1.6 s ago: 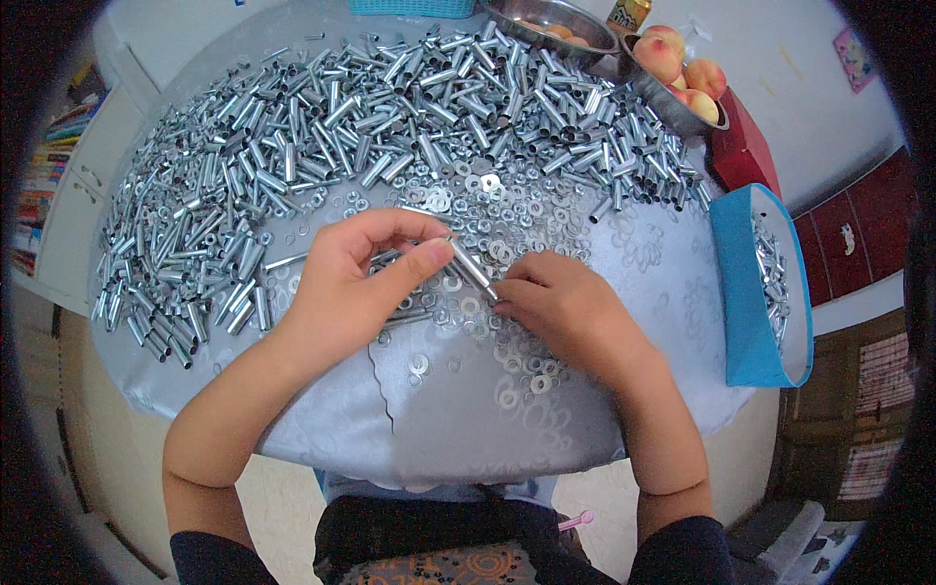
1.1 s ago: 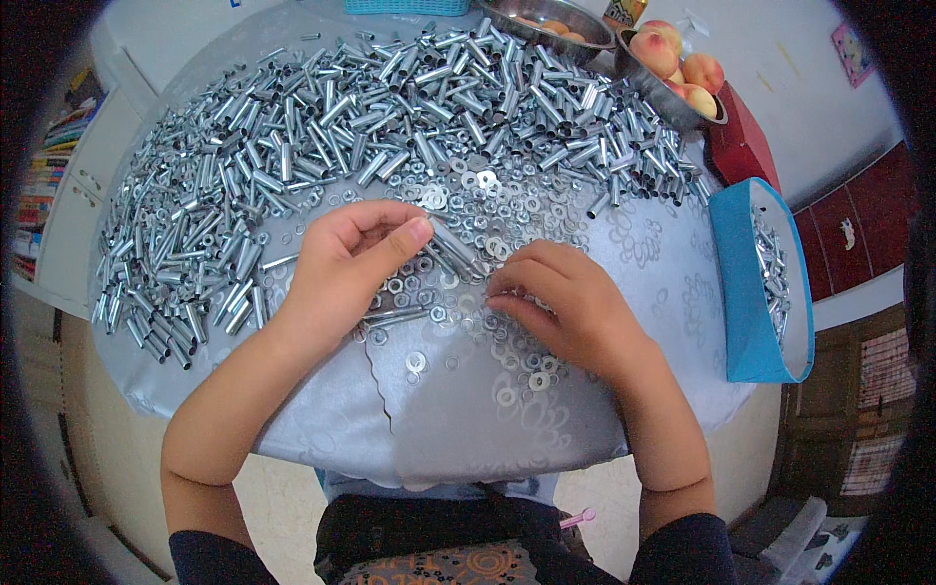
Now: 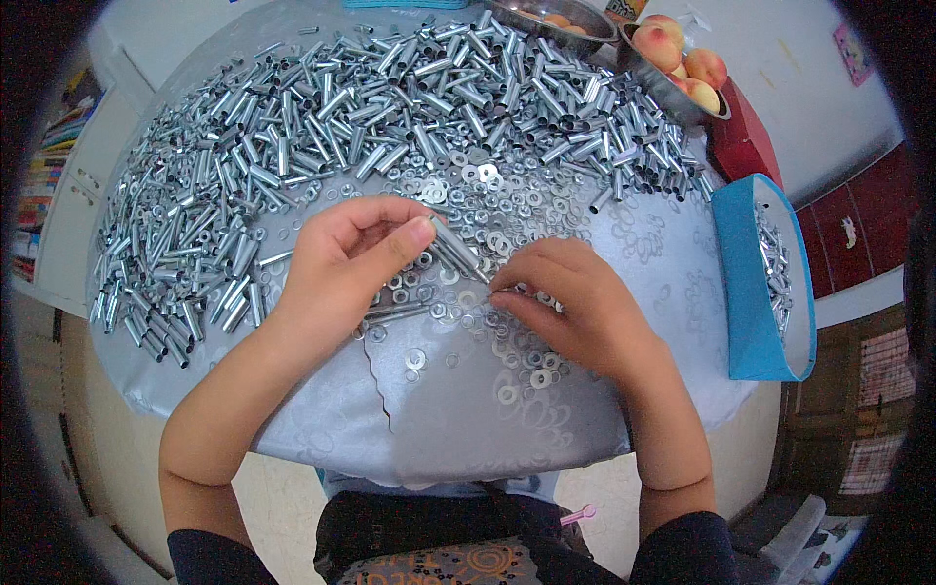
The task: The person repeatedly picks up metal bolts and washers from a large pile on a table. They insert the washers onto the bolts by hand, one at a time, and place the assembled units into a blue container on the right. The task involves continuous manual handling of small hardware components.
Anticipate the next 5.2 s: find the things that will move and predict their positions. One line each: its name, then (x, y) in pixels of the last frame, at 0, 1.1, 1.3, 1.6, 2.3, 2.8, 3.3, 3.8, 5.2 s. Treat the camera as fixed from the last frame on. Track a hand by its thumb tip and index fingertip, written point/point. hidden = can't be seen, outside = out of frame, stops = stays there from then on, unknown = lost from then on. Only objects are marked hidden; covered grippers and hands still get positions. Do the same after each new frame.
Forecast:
silver bolt with sleeve: (458, 250) (465, 267) (463, 268) (468, 271) (435, 303) (444, 301) (439, 282) (439, 286) (441, 300)
flat silver washer: hidden hidden hidden hidden hidden hidden (535, 210) (536, 218) (510, 248)
left hand: (422, 229)/(432, 224) (435, 248)/(440, 235) (435, 249)/(440, 236) (437, 251)/(442, 244) (444, 255)/(413, 328) (449, 259)/(421, 327) (447, 248)/(419, 312) (446, 247)/(414, 312) (449, 257)/(419, 322)
right hand: (508, 304)/(508, 289) (505, 323)/(501, 304) (503, 323)/(505, 305) (489, 322)/(489, 280) (540, 263)/(558, 212) (497, 259)/(491, 235) (543, 202)/(520, 194) (555, 205)/(522, 195) (515, 257)/(510, 229)

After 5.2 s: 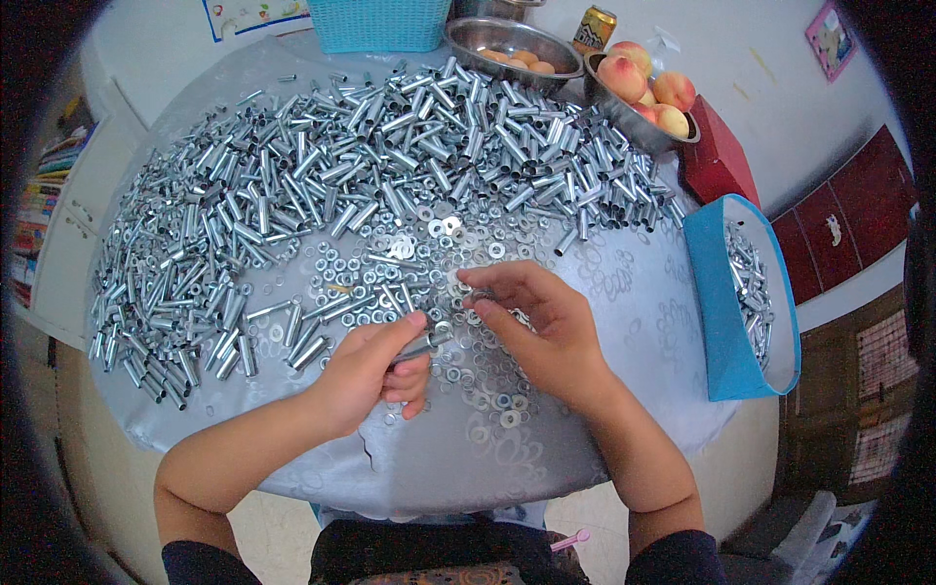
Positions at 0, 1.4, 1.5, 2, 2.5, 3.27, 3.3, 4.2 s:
silver bolt with sleeve: (411, 351) (430, 359) (430, 360) (427, 359) (423, 356) (414, 351) (413, 351) (427, 356)
flat silver washer: (474, 300) (464, 351) (465, 355) (445, 353) (436, 352) (434, 346) (434, 346) (446, 350)
left hand: (417, 311)/(392, 372) (425, 318)/(404, 384) (425, 320)/(405, 385) (422, 321)/(406, 387) (416, 312)/(398, 380) (415, 310)/(396, 373) (415, 311)/(396, 374) (421, 316)/(400, 381)
right hand: (479, 308)/(473, 282) (472, 367)/(473, 328) (474, 369)/(472, 331) (467, 364)/(463, 339) (457, 375)/(452, 341) (482, 363)/(482, 340) (484, 361)/(485, 336) (473, 366)/(469, 330)

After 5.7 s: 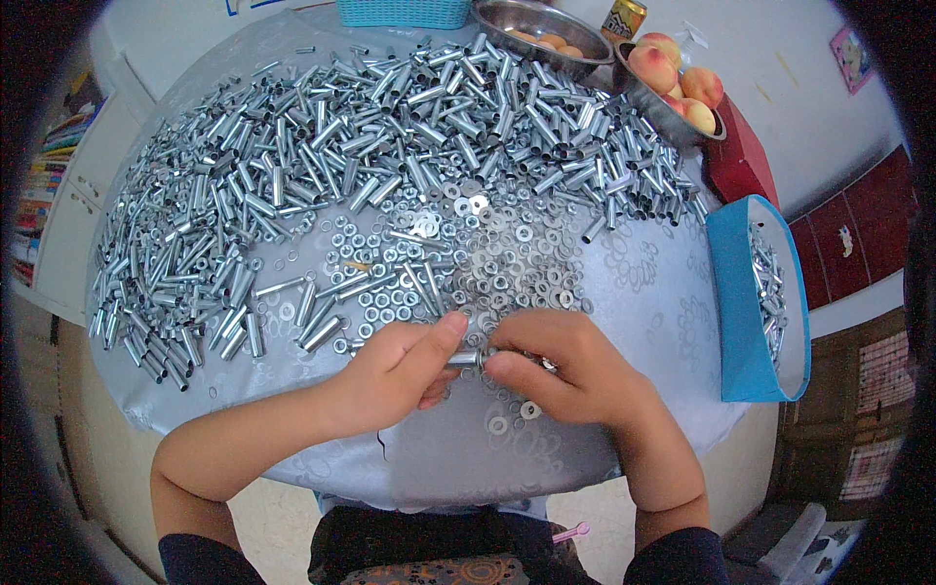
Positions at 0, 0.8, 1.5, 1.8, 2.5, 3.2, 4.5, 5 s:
right hand: (490, 370)/(502, 363) (494, 370)/(492, 338) (495, 362)/(507, 362) (495, 363)/(506, 353) (491, 385)/(506, 361) (493, 379)/(513, 361) (499, 380)/(500, 360) (493, 382)/(504, 362)

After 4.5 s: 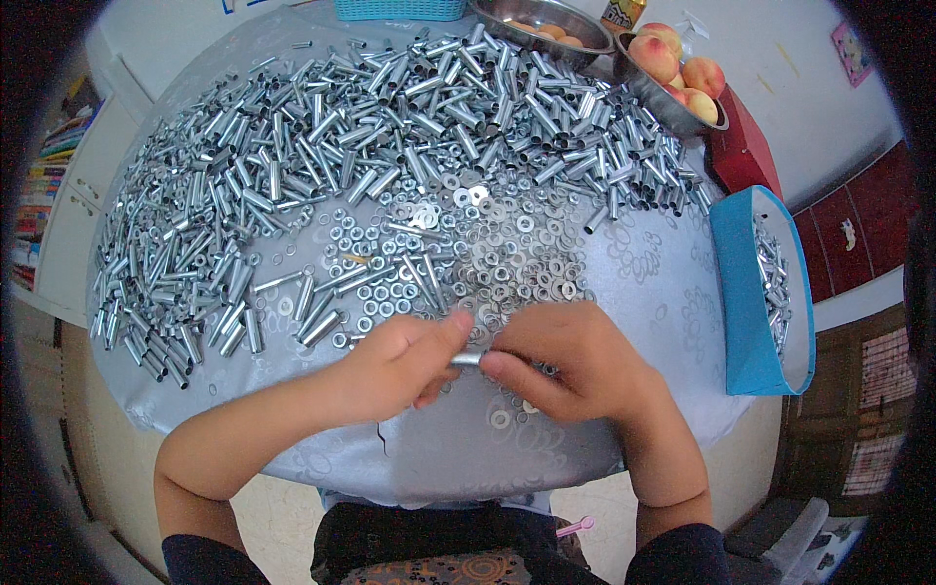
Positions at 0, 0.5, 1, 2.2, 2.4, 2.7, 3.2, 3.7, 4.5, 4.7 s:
silver bolt with sleeve: (462, 358) (463, 363) (464, 358) (459, 363) (458, 362) (461, 366) (460, 366) (462, 333) (486, 321) (486, 318)
flat silver washer: hidden (484, 364) (484, 358) hidden hidden hidden (480, 366) (491, 335) (524, 322) (522, 319)
silver hex nut: hidden (491, 365) (492, 357) hidden hidden (487, 362) (487, 365) (498, 335) (531, 323) (529, 321)
left hand: (466, 315)/(436, 389) (465, 319)/(438, 393) (464, 320)/(443, 391) (456, 335)/(438, 374) (454, 332)/(434, 371) (454, 334)/(432, 376) (454, 336)/(428, 378) (397, 262)/(472, 336) (338, 220)/(486, 295) (375, 238)/(474, 322)
right hand: (500, 373)/(501, 353) (494, 375)/(505, 355) (487, 374)/(487, 352) (477, 367)/(481, 360) (476, 372)/(484, 361) (478, 382)/(489, 367) (480, 391)/(478, 354) (492, 358)/(484, 321) (506, 344)/(513, 301) (506, 343)/(511, 301)

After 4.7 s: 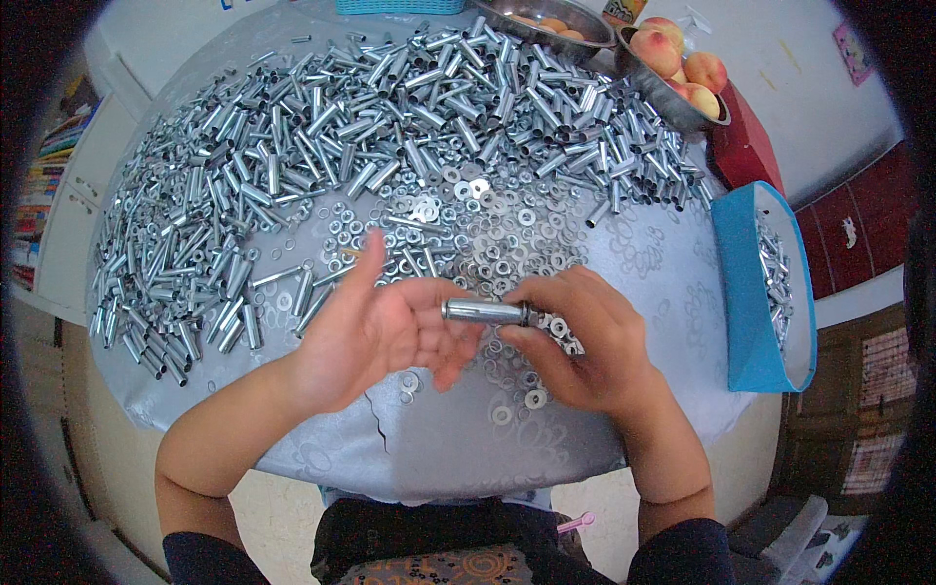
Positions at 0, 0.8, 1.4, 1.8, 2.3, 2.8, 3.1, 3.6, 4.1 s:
silver bolt with sleeve: (488, 312) (491, 316) (721, 196) hidden hidden hidden hidden hidden hidden
left hand: (375, 231)/(476, 316) (444, 338)/(461, 299) (446, 328)/(453, 285) (387, 269)/(405, 242) (334, 222)/(359, 198) (325, 209)/(349, 188) (336, 206)/(347, 185) (360, 224)/(366, 201) (360, 222)/(361, 208)
right hand: (509, 337)/(515, 294) (518, 266)/(536, 339) (737, 196)/(721, 201) (543, 247)/(541, 251) (464, 340)/(448, 306) (487, 330)/(481, 310) (481, 342)/(477, 320) (481, 340)/(472, 321) (482, 334)/(480, 323)

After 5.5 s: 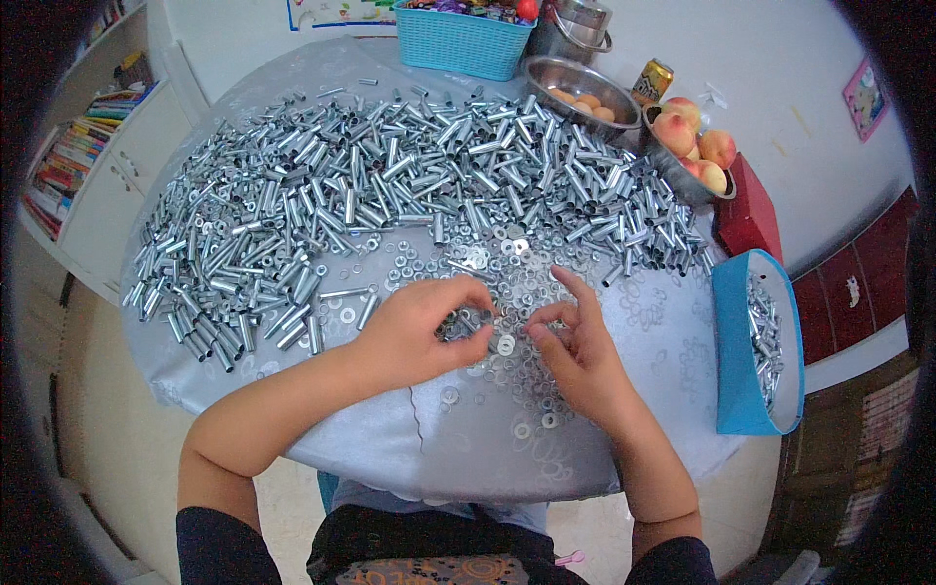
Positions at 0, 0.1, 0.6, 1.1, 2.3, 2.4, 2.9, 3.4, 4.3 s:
silver metal sleeve: hidden (481, 338) (488, 340) (484, 335) (497, 355) (497, 347) (503, 342) stops
silver threaded bolt: (558, 329) (563, 329) (530, 342) (532, 344) (491, 364) (493, 355) (506, 351) stops
flat silver washer: hidden hidden hidden hidden hidden hidden hidden (588, 301) (550, 303)
left hand: (484, 333)/(487, 309) (495, 348)/(497, 320) (503, 353)/(503, 330) (501, 348)/(500, 325) (511, 336)/(526, 330) (505, 325)/(521, 320) (498, 315)/(502, 319) (491, 313)/(502, 314) (487, 315)/(497, 318)
right hand: (545, 342)/(557, 275) (549, 338)/(560, 266) (531, 350)/(544, 265) (535, 356)/(543, 285) (561, 336)/(563, 297) (559, 340)/(559, 307) (549, 324)/(550, 312) (596, 280)/(574, 294) (577, 296)/(540, 290)

